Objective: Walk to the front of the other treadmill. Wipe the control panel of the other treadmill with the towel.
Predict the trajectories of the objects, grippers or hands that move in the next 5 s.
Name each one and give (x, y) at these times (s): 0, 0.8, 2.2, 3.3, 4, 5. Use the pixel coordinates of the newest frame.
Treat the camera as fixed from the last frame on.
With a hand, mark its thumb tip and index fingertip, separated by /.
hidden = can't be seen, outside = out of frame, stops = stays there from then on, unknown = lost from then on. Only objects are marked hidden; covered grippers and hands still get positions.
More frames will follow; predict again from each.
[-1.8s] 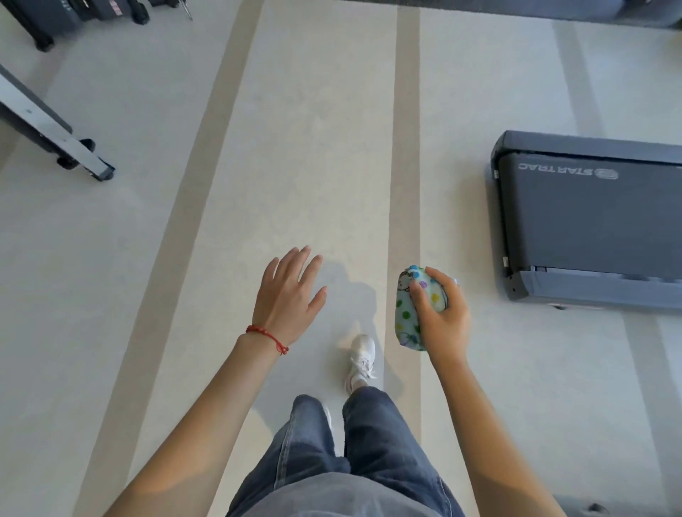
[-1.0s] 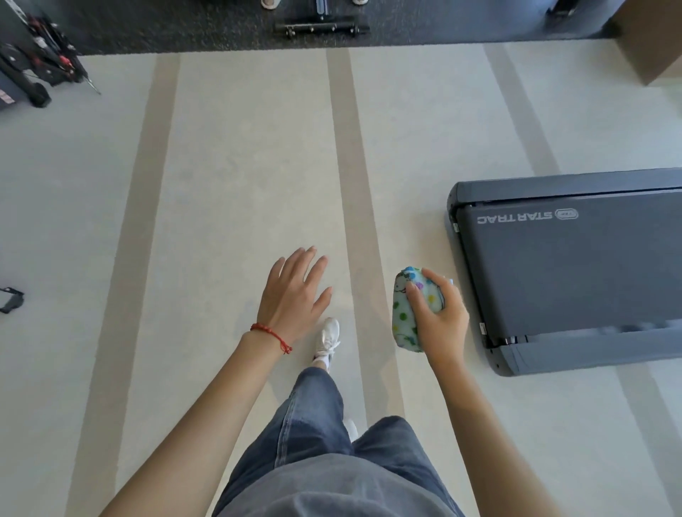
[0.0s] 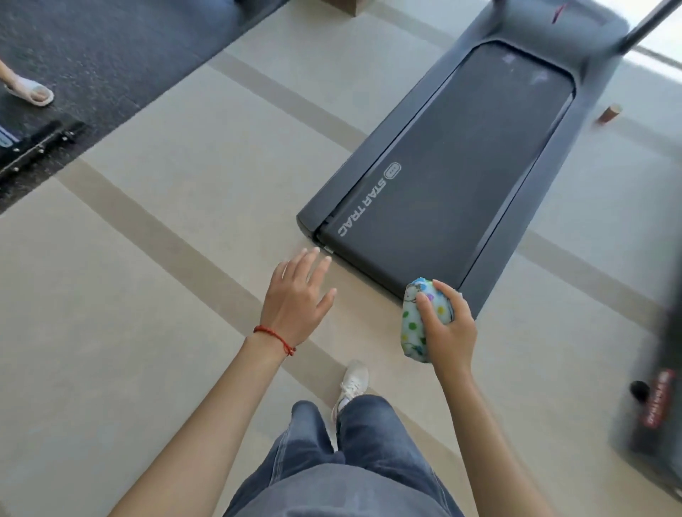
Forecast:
light blue polka-dot towel: (422, 318) (487, 171) outside outside outside outside
left hand: (329, 286)/(322, 265) (417, 125)/(413, 116) outside outside outside outside
right hand: (420, 293)/(432, 282) (493, 152)/(507, 149) outside outside outside outside

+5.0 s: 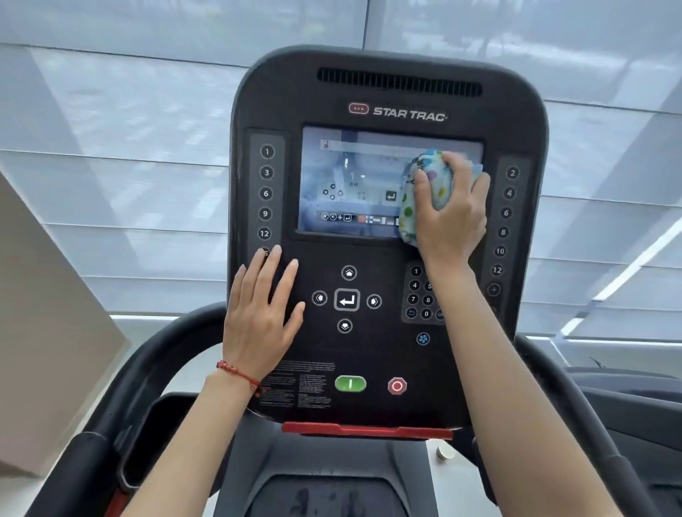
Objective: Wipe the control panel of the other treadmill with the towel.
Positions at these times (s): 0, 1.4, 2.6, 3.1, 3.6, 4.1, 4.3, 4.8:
light blue polka-dot towel: (428, 192) (474, 171) (475, 197) (370, 175) (273, 167) (257, 200) (258, 214) (272, 244)
left hand: (296, 293)/(289, 258) (298, 293)/(292, 258) (297, 295)/(292, 259) (291, 303)/(287, 265) (271, 311)/(270, 276) (261, 327)/(257, 292) (259, 337)/(254, 302) (257, 338)/(254, 301)
right hand: (419, 170)/(439, 161) (470, 149)/(495, 144) (463, 180)/(486, 174) (355, 157)/(374, 148) (255, 151)/(274, 139) (238, 191)/(260, 175) (239, 201)/(260, 186) (256, 235)/(275, 219)

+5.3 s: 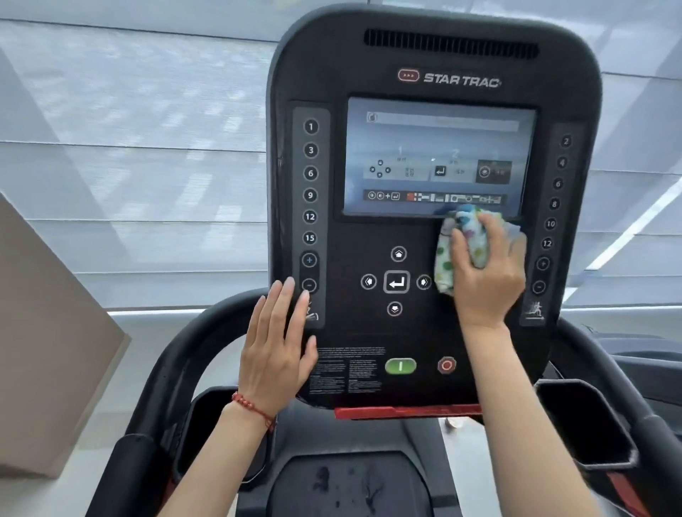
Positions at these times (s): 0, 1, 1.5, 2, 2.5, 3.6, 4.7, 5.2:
light blue polka-dot towel: (466, 244) (436, 298) (316, 329) (508, 333) (406, 314) (537, 290) (564, 160) (558, 192)
left hand: (306, 326)/(301, 287) (303, 359)/(296, 320) (296, 369)/(286, 329) (343, 349)/(337, 310) (354, 332)/(348, 295) (424, 311)/(419, 273) (445, 299)/(440, 262) (444, 298)/(439, 261)
right hand: (461, 224)/(480, 216) (429, 279)/(447, 274) (299, 322)/(318, 303) (504, 315)/(521, 305) (390, 300)/(404, 284) (531, 275)/(549, 265) (558, 143)/(572, 131) (548, 175)/(559, 165)

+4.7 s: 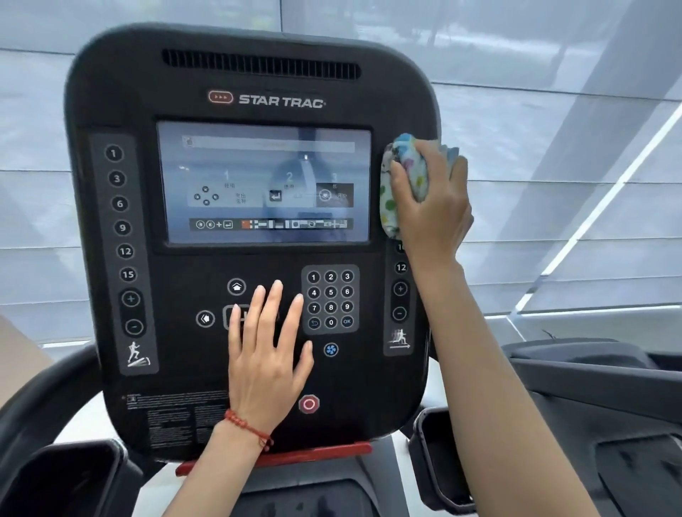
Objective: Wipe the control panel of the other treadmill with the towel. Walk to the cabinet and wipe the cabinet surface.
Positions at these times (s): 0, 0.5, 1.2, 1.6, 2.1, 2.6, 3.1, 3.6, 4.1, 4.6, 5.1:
light blue polka-dot towel: (407, 179) (404, 213) (304, 113) (161, 98) (131, 184) (248, 394) outside outside hidden hidden hidden
left hand: (303, 331)/(293, 292) (302, 331)/(292, 291) (251, 338)/(240, 298) (206, 348)/(198, 304) (192, 365)/(186, 319) (151, 432)/(149, 374) outside outside unknown
right hand: (395, 162)/(412, 150) (389, 196)/(404, 185) (285, 88)/(310, 76) (128, 67)/(162, 53) (98, 159)/(124, 137) (233, 355)/(253, 335) outside outside unknown

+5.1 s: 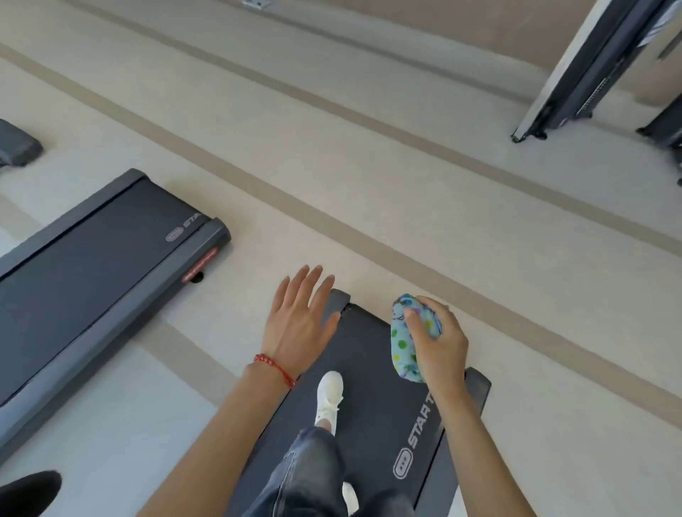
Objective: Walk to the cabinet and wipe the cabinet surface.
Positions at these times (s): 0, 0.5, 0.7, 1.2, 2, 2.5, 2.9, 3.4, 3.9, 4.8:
light blue polka-dot towel: (410, 336) (438, 212) (454, 184) (489, 125) (443, 74) (414, 38) (359, 34) (294, 18) outside outside
left hand: (335, 308)/(325, 281) (375, 181)/(369, 168) (397, 156)/(391, 146) (439, 107)/(431, 102) (413, 68)/(406, 64) (386, 43)/(376, 43) (338, 41)/(327, 42) (270, 26)/(260, 28) (223, 2)/(214, 6) outside
right hand: (408, 309)/(412, 299) (441, 192)/(446, 187) (457, 167)/(461, 162) (490, 110)/(493, 107) (442, 66)/(444, 62) (410, 31)/(410, 27) (352, 29)/(351, 26) (287, 13)/(286, 10) outside outside

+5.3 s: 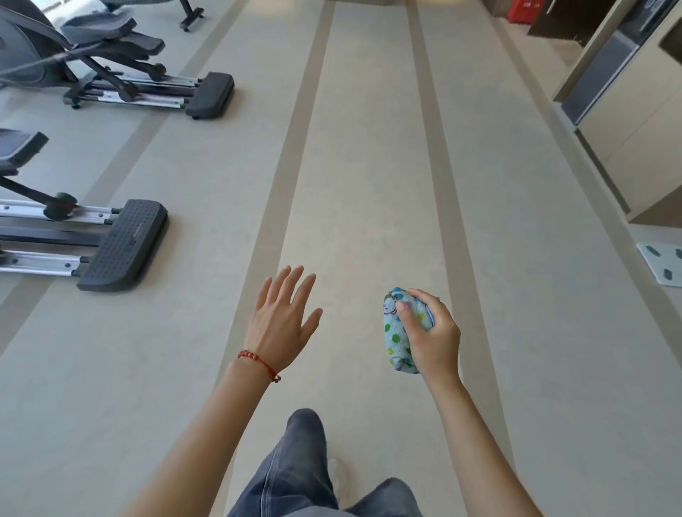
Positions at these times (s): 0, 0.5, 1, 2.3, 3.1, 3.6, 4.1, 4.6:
light blue polka-dot towel: (403, 328) (400, 165) (401, 87) outside outside outside outside outside
left hand: (318, 306)/(307, 281) (342, 148)/(335, 141) (357, 77)/(351, 76) outside outside outside outside outside
right hand: (400, 301)/(404, 291) (400, 149)/(404, 144) (400, 76)/(403, 72) outside outside outside outside outside

